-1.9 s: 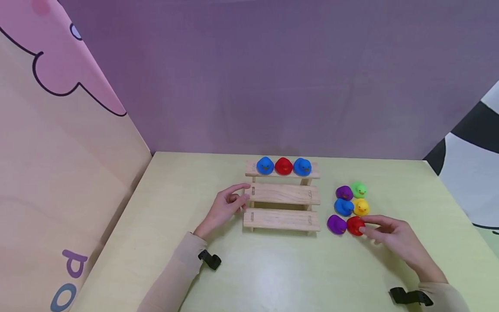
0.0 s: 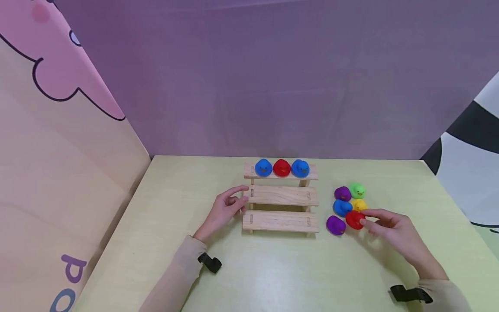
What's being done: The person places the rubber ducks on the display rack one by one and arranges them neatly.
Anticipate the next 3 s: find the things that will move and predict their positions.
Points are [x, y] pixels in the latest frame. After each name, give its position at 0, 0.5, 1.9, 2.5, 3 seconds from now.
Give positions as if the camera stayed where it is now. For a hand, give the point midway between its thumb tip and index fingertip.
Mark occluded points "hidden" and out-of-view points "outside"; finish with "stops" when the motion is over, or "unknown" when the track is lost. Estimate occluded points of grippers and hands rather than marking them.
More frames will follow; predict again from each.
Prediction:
red rubber duck: [355, 220] [349, 212] [304, 192] [284, 192] [272, 192]
right hand: [366, 214] [361, 206] [317, 189] [297, 188] [284, 188]

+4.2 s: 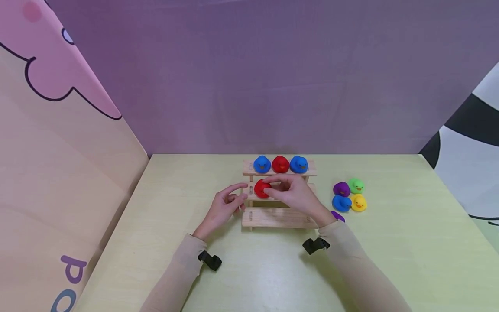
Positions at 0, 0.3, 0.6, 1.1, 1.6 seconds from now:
right hand: [273, 186] [274, 185] [275, 185] [286, 190] [302, 190]

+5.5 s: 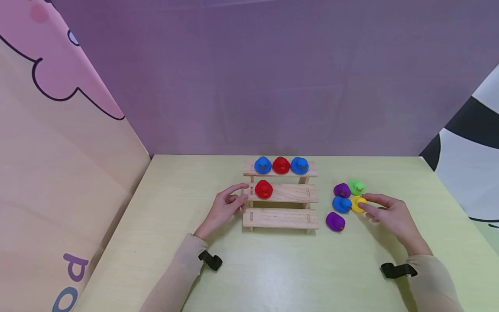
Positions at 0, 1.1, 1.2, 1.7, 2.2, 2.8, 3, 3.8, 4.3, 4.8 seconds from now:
yellow rubber duck: [359, 205] [358, 200] [358, 199] [355, 197] [349, 196] [339, 192] [335, 191] [316, 192] [302, 192] [293, 191]
right hand: [366, 198] [367, 194] [367, 194] [365, 192] [360, 192] [350, 187] [345, 187] [327, 187] [313, 188] [303, 187]

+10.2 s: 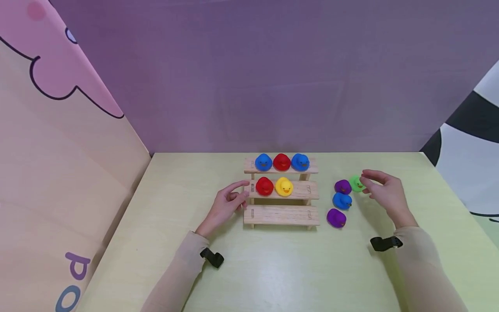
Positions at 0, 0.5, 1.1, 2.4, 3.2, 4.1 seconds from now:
green rubber duck: [356, 184] [357, 184] [357, 184] [351, 182] [334, 185] [313, 188]
right hand: [366, 174] [365, 178] [365, 179] [362, 177] [345, 180] [323, 184]

